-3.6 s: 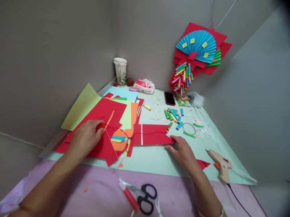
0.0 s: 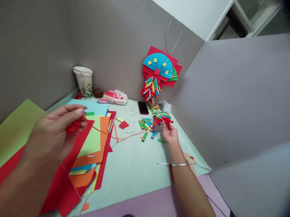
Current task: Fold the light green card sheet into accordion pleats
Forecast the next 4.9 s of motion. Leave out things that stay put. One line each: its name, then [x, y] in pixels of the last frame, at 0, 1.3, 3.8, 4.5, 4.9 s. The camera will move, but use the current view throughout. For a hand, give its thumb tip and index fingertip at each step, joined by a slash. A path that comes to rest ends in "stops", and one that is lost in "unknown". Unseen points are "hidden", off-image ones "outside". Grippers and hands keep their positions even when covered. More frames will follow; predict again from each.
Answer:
red card with colorful paper rolls: [161, 121] [141, 124] [165, 123] [163, 127] [163, 127]
ball of red string: [74, 125] [114, 137] [103, 133] [101, 130] [100, 130]
left hand: [84, 113]/[84, 110] [127, 139]/[127, 134] [117, 126]/[111, 127] [110, 120]/[110, 122] [104, 117]/[109, 123]
right hand: [168, 121]/[167, 119] [145, 130]/[145, 123] [166, 117]/[167, 118] [127, 175]/[128, 167] [127, 128]/[128, 131]

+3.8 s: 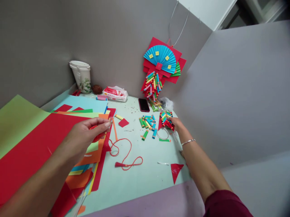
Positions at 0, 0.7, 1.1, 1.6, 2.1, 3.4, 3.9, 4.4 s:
ball of red string: [98, 132] [98, 128] [101, 128] [123, 130] [114, 96] [97, 98] stops
left hand: [113, 124]/[108, 125] [106, 118]/[106, 120] [99, 115]/[106, 121] [122, 137]/[128, 126] [117, 98]/[121, 100] [98, 86]/[95, 87] unknown
right hand: [167, 115]/[168, 116] [125, 176]/[126, 167] [125, 127]/[127, 130] [126, 110]/[126, 110] [158, 80]/[159, 80] [115, 119]/[112, 120] unknown

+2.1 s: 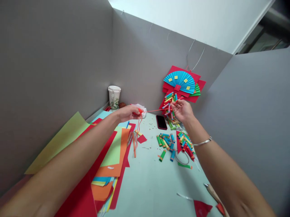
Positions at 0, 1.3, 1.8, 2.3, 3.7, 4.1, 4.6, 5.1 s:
ball of red string: [139, 112] [125, 112] stops
light green card sheet: [68, 134] [68, 134] [68, 134] [68, 134] [102, 145] [102, 145] [105, 143] [109, 140]
large red card sheets: [86, 178] [86, 178] [86, 178] [86, 178] [59, 169] [56, 169] stops
left hand: [143, 115]/[146, 117] [127, 103]/[125, 104] unknown
right hand: [180, 100]/[180, 101] [138, 133]/[135, 134] outside [114, 164]/[114, 158] [119, 133]/[121, 134] [118, 134]/[120, 135] unknown

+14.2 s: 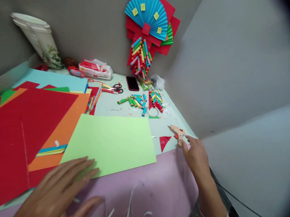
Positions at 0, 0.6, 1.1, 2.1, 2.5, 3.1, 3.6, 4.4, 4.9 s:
beige hot glue gun: [179, 133] [183, 131] [188, 135] [189, 133] [185, 133] [184, 134] stops
light green card sheet: [113, 143] [112, 145] [112, 145] [112, 145] [112, 145] [112, 145] [111, 145] [110, 142] [104, 140]
red triangular paper scrap: [164, 142] [164, 142] [170, 133] [175, 125] [176, 127] [174, 130] stops
left hand: [98, 197]/[103, 174] [169, 172]/[166, 154] [176, 158]/[172, 143] [182, 148]/[178, 135] [183, 150]/[179, 140] [165, 170]/[165, 154] [128, 172]/[131, 156] [124, 160]/[127, 153] [117, 148]/[117, 151]
right hand: [181, 139]/[182, 138] [184, 137]/[183, 141] [188, 141]/[187, 145] [189, 139]/[189, 142] [185, 137]/[187, 140] [180, 137]/[179, 133] [163, 140]/[162, 144] [159, 147]/[157, 143] [161, 147]/[159, 149]

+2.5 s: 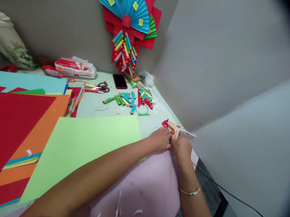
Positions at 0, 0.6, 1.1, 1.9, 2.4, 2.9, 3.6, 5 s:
beige hot glue gun: [175, 128] [173, 129] [173, 131] [173, 131] [173, 131] [173, 131] [174, 131] [167, 132]
light green card sheet: [86, 148] [86, 148] [88, 150] [83, 148] [78, 146] [77, 147] [78, 145] [84, 145]
left hand: [172, 146]/[169, 136] [154, 168]/[154, 151] [116, 174]/[119, 158] [108, 164]/[112, 156] [100, 152]/[102, 155] [101, 152]/[103, 155] [103, 154]/[105, 155] [104, 170]/[106, 175]
right hand: [175, 133]/[177, 135] [168, 133]/[169, 130] [153, 138]/[152, 142] [148, 145]/[146, 141] [150, 145]/[149, 148] [142, 147]/[142, 151] [180, 130]/[175, 126] [130, 139]/[129, 136]

